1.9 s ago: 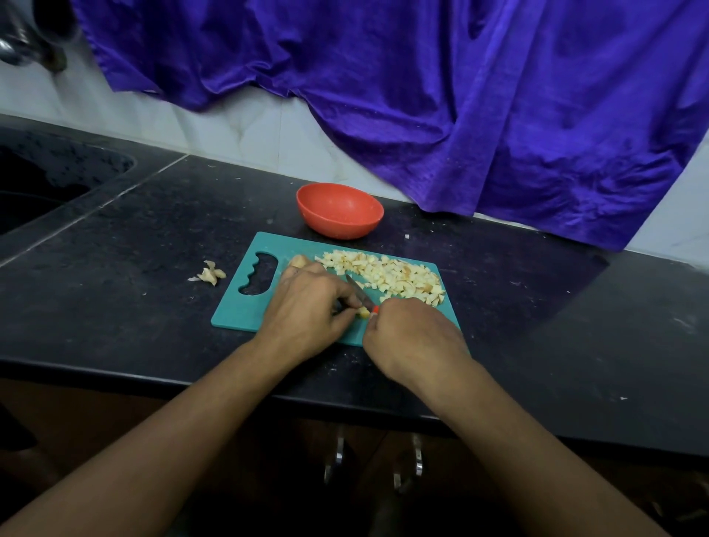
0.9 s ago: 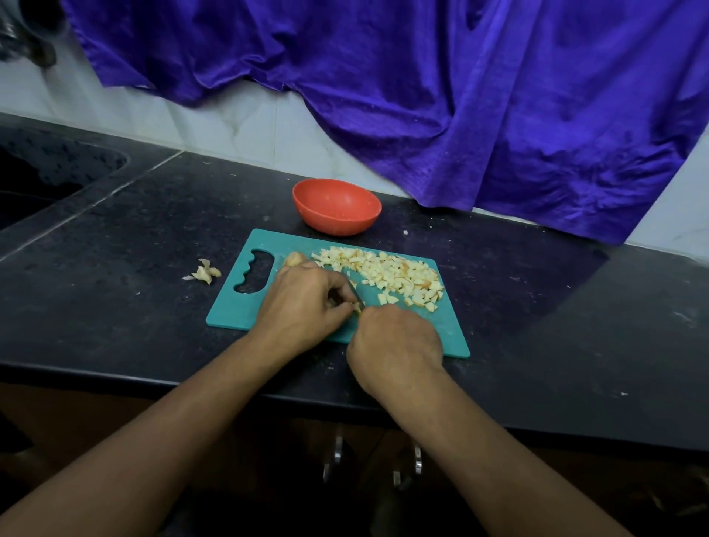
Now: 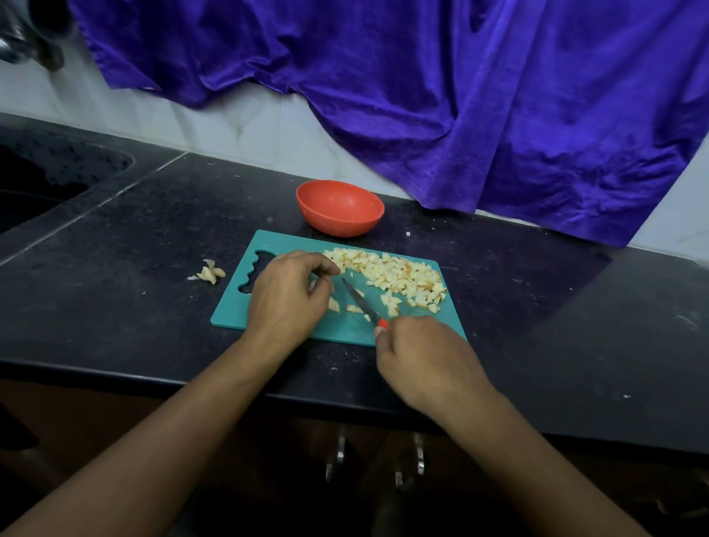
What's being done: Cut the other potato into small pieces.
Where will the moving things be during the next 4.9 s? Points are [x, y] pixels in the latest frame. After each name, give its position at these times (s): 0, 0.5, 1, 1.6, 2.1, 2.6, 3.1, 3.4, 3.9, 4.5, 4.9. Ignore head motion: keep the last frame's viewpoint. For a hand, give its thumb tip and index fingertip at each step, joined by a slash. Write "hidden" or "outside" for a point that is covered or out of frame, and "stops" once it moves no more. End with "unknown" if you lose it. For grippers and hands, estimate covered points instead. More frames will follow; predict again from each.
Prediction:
small knife with orange handle: [371, 313] [389, 310] [381, 309] [381, 310] [383, 311] [379, 315] [379, 315] [384, 317] [373, 312] [360, 315] [380, 328]
potato slice: [333, 304] [328, 301] [346, 312] [352, 313] [349, 313] [347, 310] [350, 304] [352, 307] [350, 304] [345, 305] [345, 308]
left hand: [326, 275]/[338, 267] [324, 303]/[331, 286] [349, 303]/[344, 295] [349, 303]/[347, 293] [345, 297]/[333, 287] [357, 306]/[355, 290] [355, 295]/[355, 284] [351, 299]/[352, 288] [347, 296]/[351, 287] [344, 299]/[343, 306] [343, 298]/[340, 304]
right hand: [375, 322]/[389, 350] [392, 318]/[405, 349] [383, 317]/[398, 345] [381, 319]/[393, 342] [382, 319]/[395, 344] [377, 323]/[390, 344] [377, 322]/[389, 348] [384, 326]/[394, 352] [372, 318]/[384, 340] [357, 331]/[368, 337] [380, 332]/[388, 357]

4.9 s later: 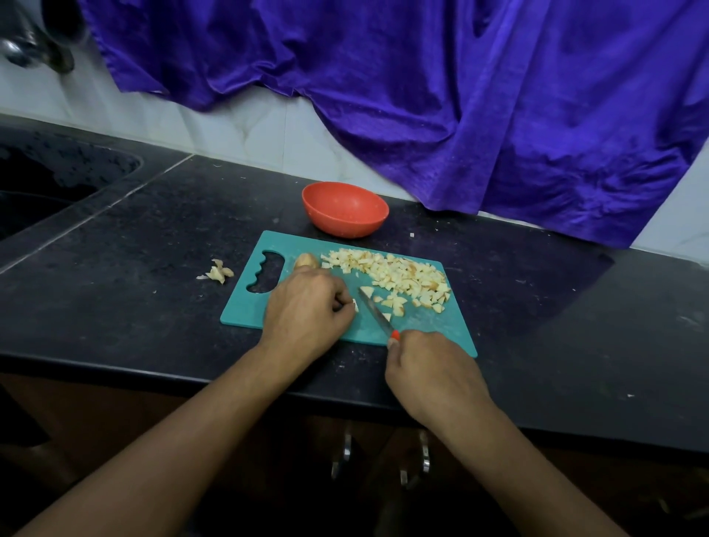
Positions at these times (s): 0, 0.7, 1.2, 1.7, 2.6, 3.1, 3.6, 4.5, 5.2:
small knife with orange handle: [387, 327] [389, 320] [389, 312] [394, 310] [386, 304] [386, 316] [395, 326] [369, 303] [359, 310]
potato piece with skin: hidden [334, 287] [335, 287] [354, 307] [353, 307] [345, 299] [345, 298] [353, 303] [350, 303]
left hand: [349, 297]/[347, 303] [320, 282]/[329, 273] [332, 288]/[331, 272] [363, 301]/[345, 294] [359, 298]/[345, 296] [347, 288]/[336, 286] [347, 290]/[336, 288] [352, 299]/[347, 299] [350, 301]/[346, 306]
right hand: [387, 330]/[394, 355] [390, 327]/[401, 350] [390, 319]/[401, 346] [395, 317]/[403, 346] [387, 308]/[396, 332] [388, 325]/[402, 354] [396, 334]/[413, 363] [372, 311]/[386, 327] [360, 324]/[370, 328]

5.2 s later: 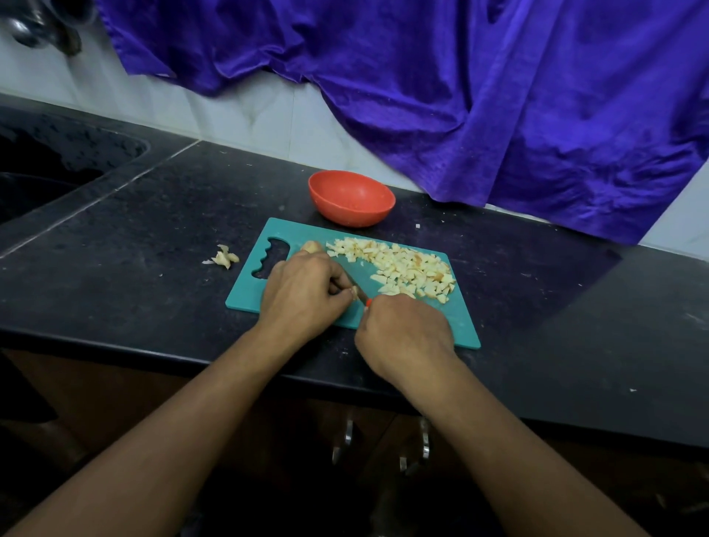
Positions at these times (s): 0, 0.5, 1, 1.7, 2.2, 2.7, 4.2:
small knife with orange handle: [363, 298] [377, 315] [389, 307] [388, 307] [387, 305] [378, 286] [369, 292]
potato piece with skin: [354, 291] [358, 296] [372, 305] stops
potato slice: hidden hidden hidden [327, 276] [330, 278] [334, 282] [347, 292]
left hand: [354, 289]/[350, 293] [352, 287]/[349, 289] [338, 263]/[340, 259] [332, 275]/[321, 261] [335, 279]/[324, 262] [339, 284]/[331, 267] [348, 289]/[341, 288]
right hand: [364, 312]/[374, 316] [379, 322]/[387, 337] [390, 313]/[397, 344] [389, 313]/[398, 339] [388, 312]/[397, 337] [382, 293]/[390, 321] [370, 300]/[382, 314]

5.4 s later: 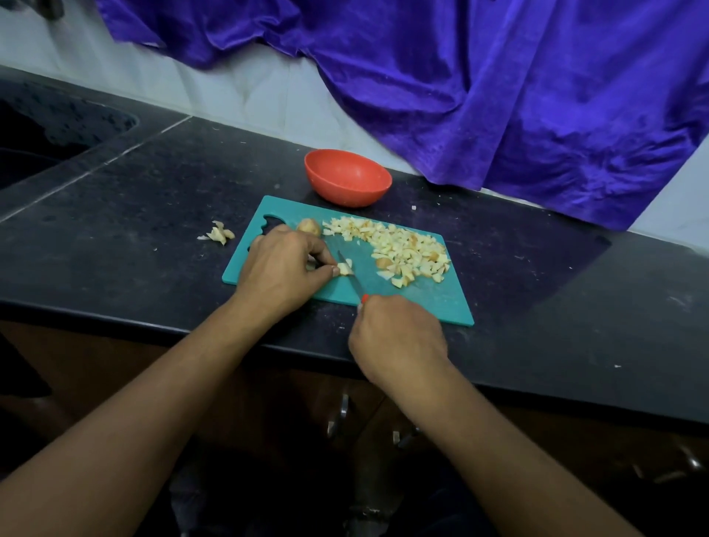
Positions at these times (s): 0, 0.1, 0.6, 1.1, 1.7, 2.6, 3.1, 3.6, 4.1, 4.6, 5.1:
small knife with orange handle: [359, 290] [362, 290] [355, 285] [342, 262] [338, 259] [346, 288] [376, 289] [421, 274] [408, 277] [404, 277] [372, 284]
potato slice: [343, 268] [344, 269] [342, 269] [339, 270] [339, 270] [335, 266] [335, 267] [381, 258] hidden hidden hidden
potato slice: hidden hidden hidden hidden hidden hidden hidden hidden [309, 269] [333, 270] [336, 270]
left hand: [337, 266]/[337, 262] [338, 267]/[336, 262] [337, 267]/[337, 264] [336, 269]/[337, 267] [334, 268]/[337, 263] [328, 268]/[330, 268] [333, 267]/[334, 258] [379, 254]/[381, 247] [314, 256]/[306, 240] [340, 269]/[335, 253] [327, 271]/[328, 269]
right hand: [355, 312]/[364, 316] [358, 310]/[368, 317] [351, 312]/[360, 312] [350, 291]/[356, 287] [349, 286]/[354, 284] [346, 318]/[355, 316] [377, 295]/[384, 325] [421, 280]/[418, 306] [408, 284]/[407, 306] [405, 283]/[406, 309] [372, 287]/[381, 307]

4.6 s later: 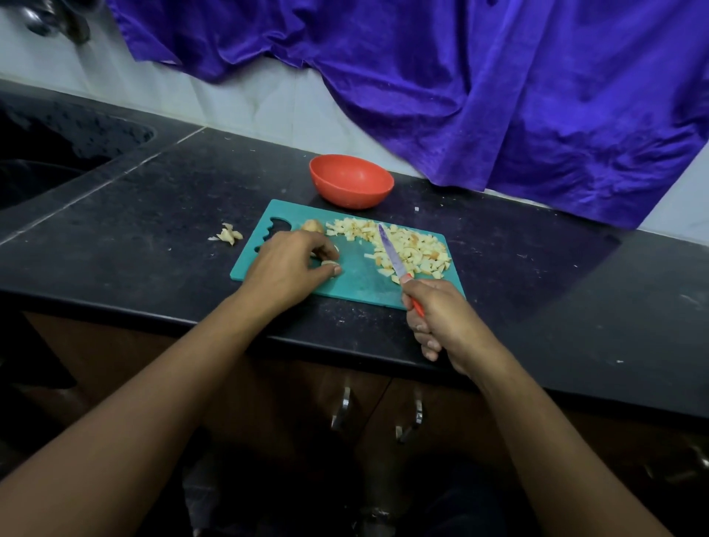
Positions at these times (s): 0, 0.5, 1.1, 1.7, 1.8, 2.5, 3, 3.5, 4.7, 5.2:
small knife with orange handle: [401, 272] [370, 279] [355, 286] [348, 264] [348, 259] [342, 263] [349, 272] [346, 281] [386, 269] [380, 274]
left hand: [341, 266]/[336, 252] [329, 268]/[329, 267] [329, 267]/[328, 265] [329, 271]/[326, 274] [328, 271]/[326, 274] [329, 273]/[329, 274] [328, 274]/[327, 275] [327, 275]/[326, 273] [365, 261]/[373, 261] [320, 248]/[317, 234]
right hand: [402, 278]/[403, 303] [370, 282]/[379, 302] [349, 307]/[361, 316] [354, 276]/[368, 288] [354, 260]/[375, 284] [351, 269]/[357, 275] [350, 289]/[361, 293] [344, 307]/[355, 308] [388, 273]/[391, 304] [379, 280]/[385, 306]

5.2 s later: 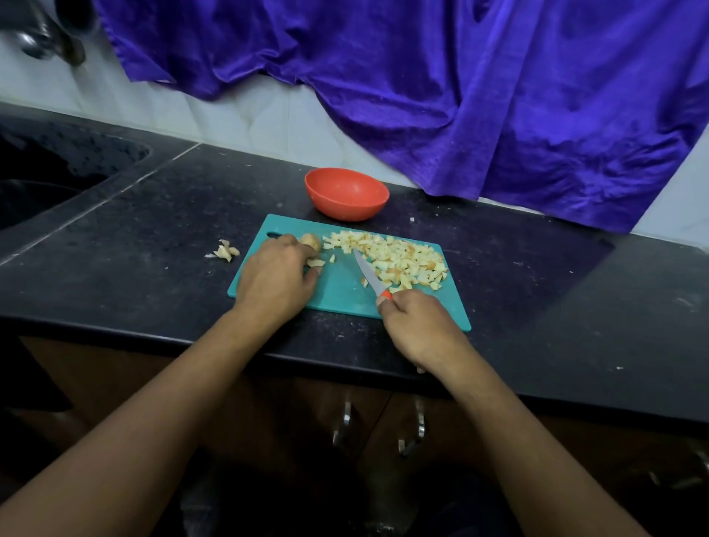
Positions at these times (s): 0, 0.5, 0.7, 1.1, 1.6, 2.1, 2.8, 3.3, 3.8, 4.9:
small knife with orange handle: [378, 287] [366, 287] [352, 279] [350, 300] [344, 289] [330, 272] [337, 285] [344, 290] [351, 295] [375, 280]
potato slice: [316, 262] [328, 277] [331, 279] [331, 280] [331, 280] [327, 279] [327, 281] [324, 280] [326, 281] hidden
left hand: [317, 262]/[314, 248] [331, 276]/[323, 270] [326, 279]/[326, 274] [319, 277]/[323, 274] [321, 281]/[323, 277] [318, 280]/[319, 277] [315, 280]/[316, 279] [316, 283]/[316, 283] [319, 279]/[319, 279] [316, 251]/[308, 225]
right hand: [377, 293]/[384, 319] [368, 295]/[380, 319] [359, 289]/[371, 301] [347, 319]/[358, 323] [345, 308]/[355, 312] [342, 293]/[347, 289] [337, 316]/[347, 311] [336, 281]/[346, 279] [351, 305]/[362, 324] [377, 287]/[383, 313]

